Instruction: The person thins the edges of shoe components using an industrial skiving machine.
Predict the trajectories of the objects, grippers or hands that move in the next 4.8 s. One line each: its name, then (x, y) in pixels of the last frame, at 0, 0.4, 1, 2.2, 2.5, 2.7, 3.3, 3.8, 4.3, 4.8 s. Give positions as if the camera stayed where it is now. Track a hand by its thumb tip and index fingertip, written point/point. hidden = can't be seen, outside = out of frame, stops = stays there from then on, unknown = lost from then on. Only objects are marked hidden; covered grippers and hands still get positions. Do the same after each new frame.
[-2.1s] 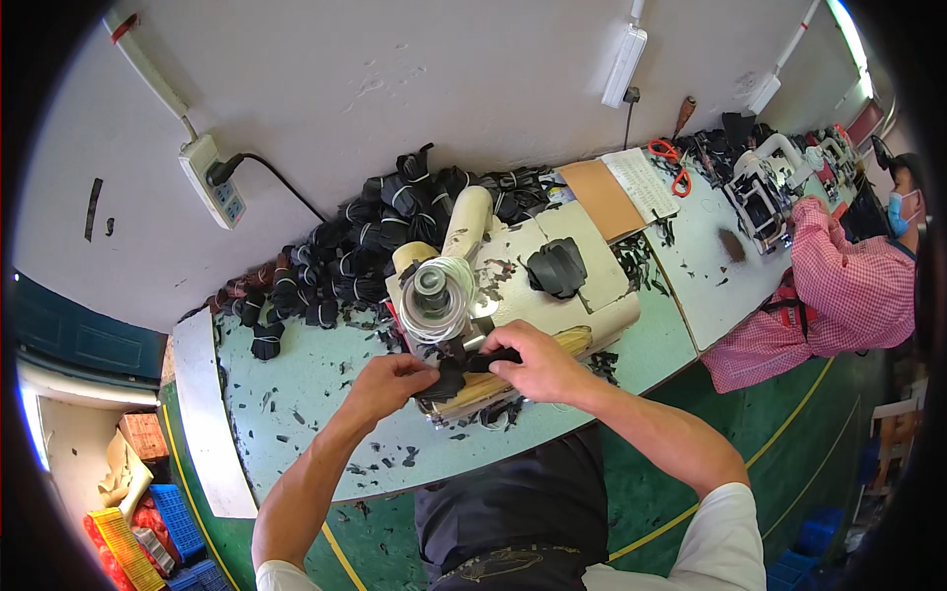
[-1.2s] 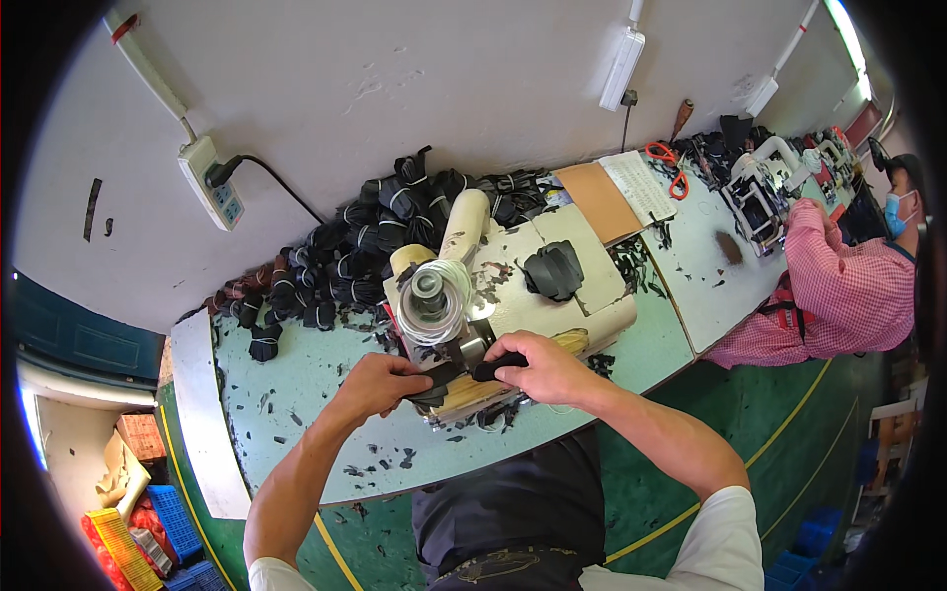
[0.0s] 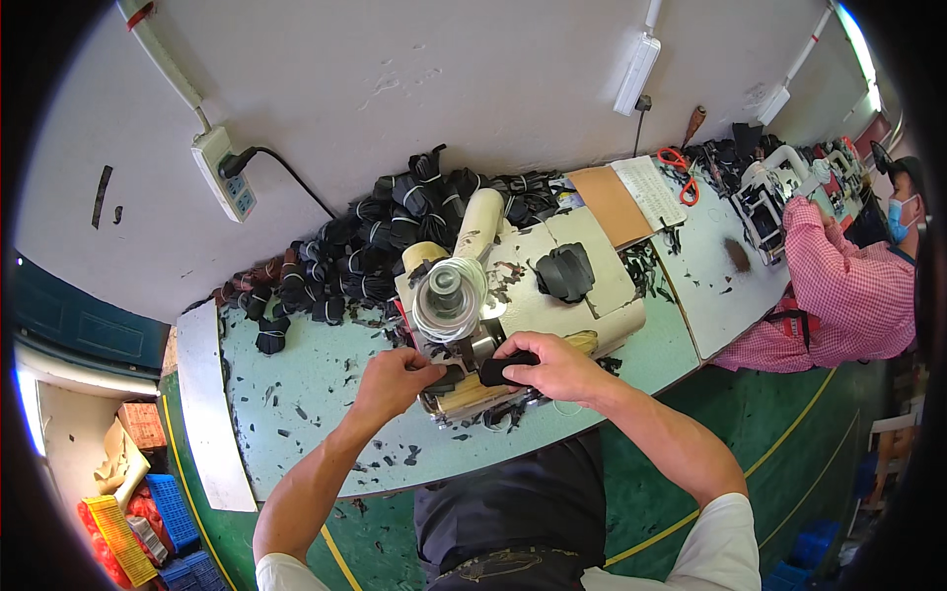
small stack of black shoe pieces: (497, 369) (492, 362) (499, 363) (470, 408) (439, 395) (437, 389) (437, 392) (450, 390) stops
left hand: (440, 369)/(425, 375) (443, 372)/(439, 374) (442, 374)/(441, 368) (451, 431)/(457, 388) (439, 392)/(440, 389) (436, 382)/(436, 389) (436, 383)/(436, 388) (456, 375)/(453, 380) (454, 375)/(451, 370) (449, 372)/(444, 370)
right hand: (506, 373)/(498, 363) (500, 365)/(494, 354) (504, 366)/(497, 352) (465, 426)/(445, 411) (483, 404)/(479, 404) (495, 373)/(498, 360) (506, 378)/(497, 371) (490, 369)/(488, 357) stops

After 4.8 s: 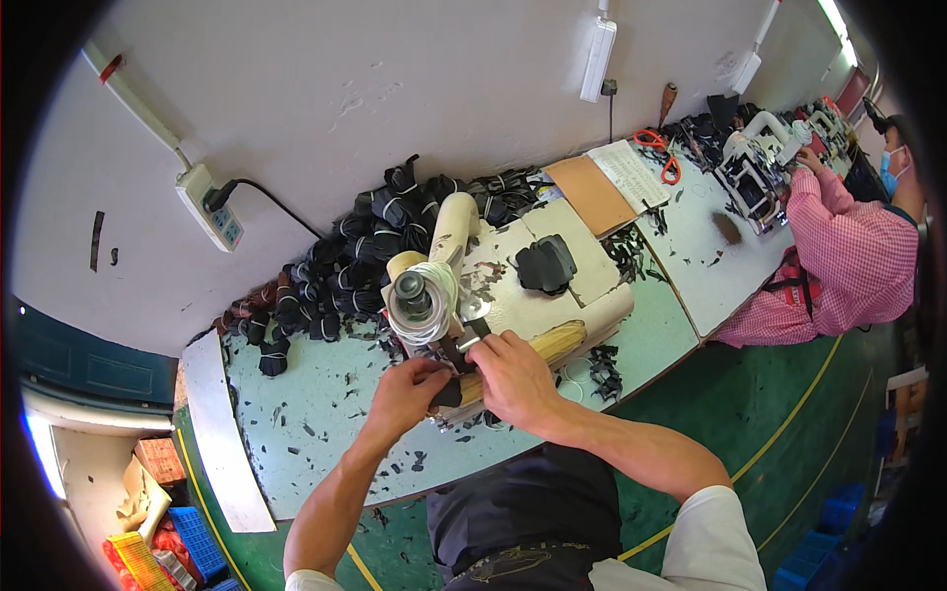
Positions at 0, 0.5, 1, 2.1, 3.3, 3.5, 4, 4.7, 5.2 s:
small stack of black shoe pieces: (447, 389) (454, 388) (455, 387) (445, 385) (462, 379) (476, 365) (479, 364) (502, 361) (574, 283)
left hand: (443, 374)/(439, 373) (446, 370)/(443, 369) (448, 373)/(444, 378) (441, 380)/(439, 387) (454, 373)/(448, 374) (437, 377)/(437, 369) (438, 378)/(434, 359) (484, 397)/(480, 377) (525, 325)/(513, 301)
right hand: (484, 372)/(475, 357) (484, 370)/(478, 357) (490, 370)/(481, 356) (495, 375)/(484, 360) (487, 377)/(476, 358) (498, 377)/(489, 356) (498, 377)/(488, 353) (502, 376)/(497, 339) (567, 279)/(567, 261)

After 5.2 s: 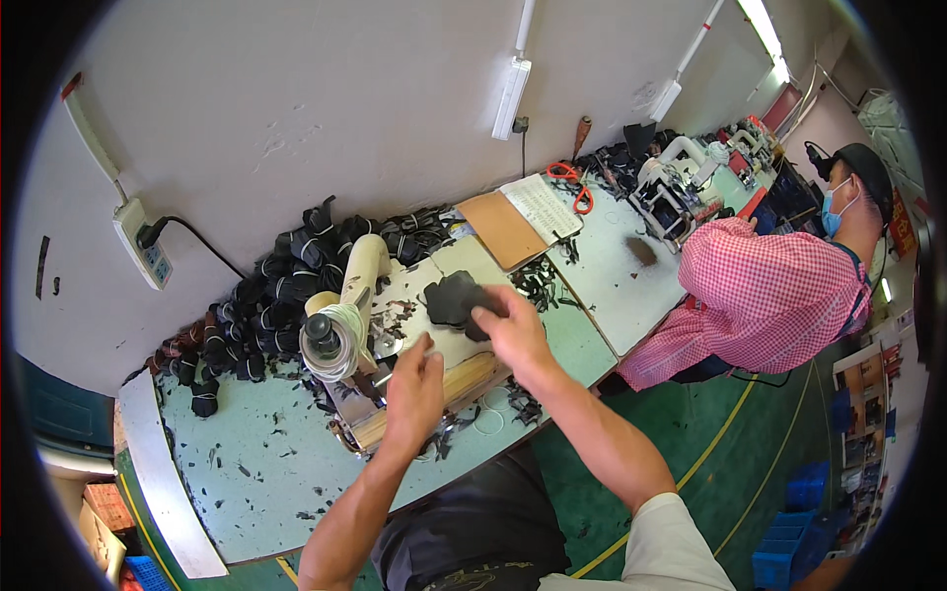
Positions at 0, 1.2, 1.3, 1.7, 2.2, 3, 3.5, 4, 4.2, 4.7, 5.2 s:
wide stack of black shoe pieces: (451, 298) (440, 300) (442, 300) (442, 302) (452, 303) (459, 297) (484, 346) (427, 458) (417, 497) (434, 549) (435, 549)
left hand: (436, 359)/(424, 336) (446, 333)/(454, 318) (446, 334)/(452, 317) (444, 334)/(448, 314) (437, 321)/(434, 309) (442, 305)/(449, 296) (453, 354)/(449, 327) (438, 461)/(447, 449) (433, 500)/(439, 487) (458, 550)/(464, 539) (462, 553)/(461, 537)
right hand: (475, 313)/(474, 295) (436, 309)/(456, 283) (438, 309)/(457, 285) (440, 310)/(455, 287) (447, 311)/(456, 295) (460, 306)/(468, 275) (483, 343)/(476, 325) (438, 472)/(445, 425) (428, 518)/(431, 465) (433, 522)/(415, 527) (433, 538)/(415, 522)

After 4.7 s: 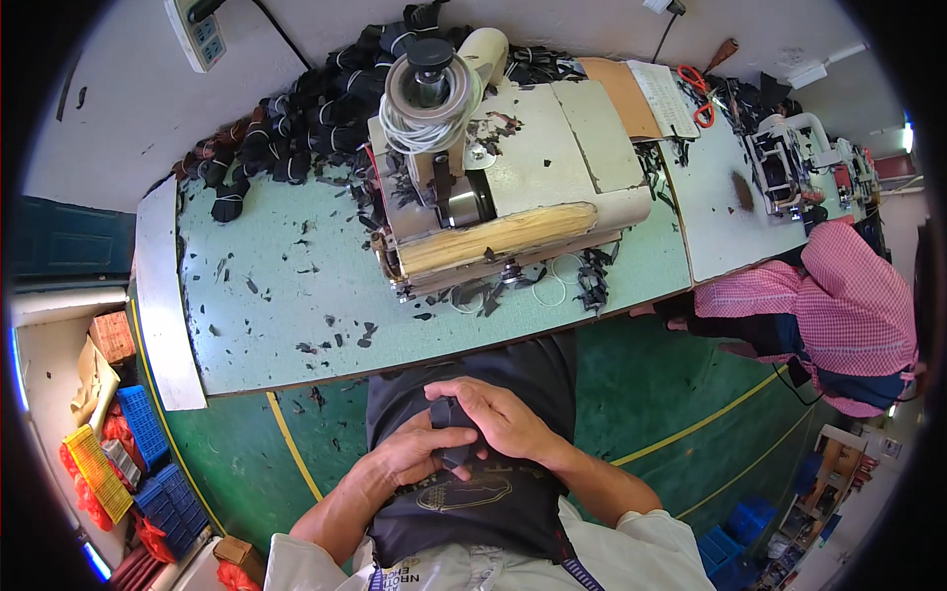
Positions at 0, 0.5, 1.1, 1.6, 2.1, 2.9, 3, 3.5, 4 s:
wide stack of black shoe pieces: (451, 428) (449, 428) (434, 388) (421, 374) (416, 372) hidden hidden hidden hidden
left hand: (473, 434)/(481, 421) (473, 437)/(477, 417) (460, 420)/(458, 384) (453, 404)/(449, 381) (445, 401)/(441, 373) (460, 433)/(465, 398) (451, 432)/(459, 391) (398, 377)/(393, 362) (419, 429)/(429, 398)
right hand: (458, 392)/(432, 392) (451, 411)/(434, 385) (558, 287)/(564, 278) (561, 289)/(565, 280) (553, 284)/(559, 280) (469, 371)/(475, 356) (471, 376)/(465, 368) (496, 439)/(421, 368) (410, 422)/(424, 415)

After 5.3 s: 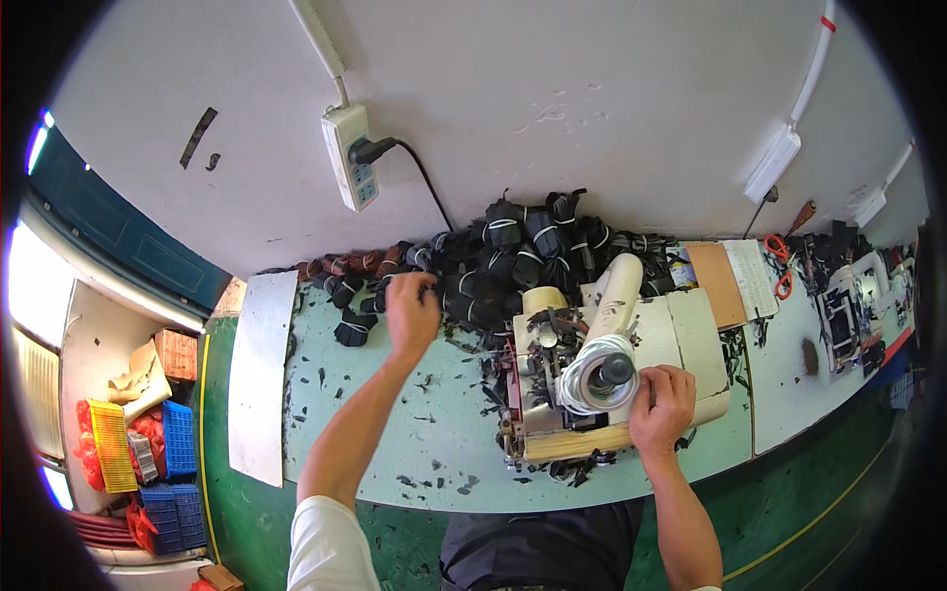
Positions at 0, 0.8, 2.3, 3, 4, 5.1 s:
small bundle of black oval pieces: hidden hidden (497, 488) (521, 498) (527, 499) (525, 512)
left hand: (426, 296)/(426, 282) (374, 323)/(362, 295) (488, 497)/(498, 479) (511, 506)/(519, 486) (511, 511)/(517, 498) (521, 529)/(516, 516)
right hand: (648, 384)/(649, 376) (645, 383)/(645, 377) (504, 507)/(512, 498) (526, 516)/(534, 517) (521, 513)/(535, 509) (529, 523)/(539, 519)

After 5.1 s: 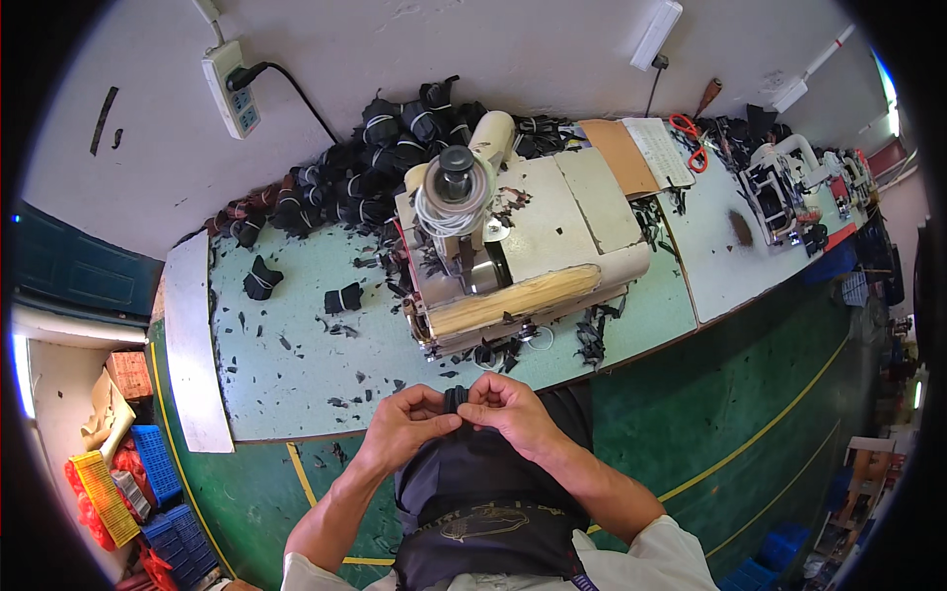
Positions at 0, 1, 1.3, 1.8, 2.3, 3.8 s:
small bundle of black oval pieces: (456, 400) (460, 408) (465, 407) (463, 405) (449, 388) (432, 316)
left hand: (456, 420)/(449, 408) (458, 427)/(448, 414) (453, 421)/(447, 410) (450, 408)/(445, 393) (431, 396)/(430, 394) (428, 308)/(426, 315)
right hand: (461, 411)/(473, 406) (463, 416)/(474, 409) (467, 412)/(473, 401) (472, 409)/(463, 385) (487, 385)/(485, 374) (507, 291)/(509, 274)

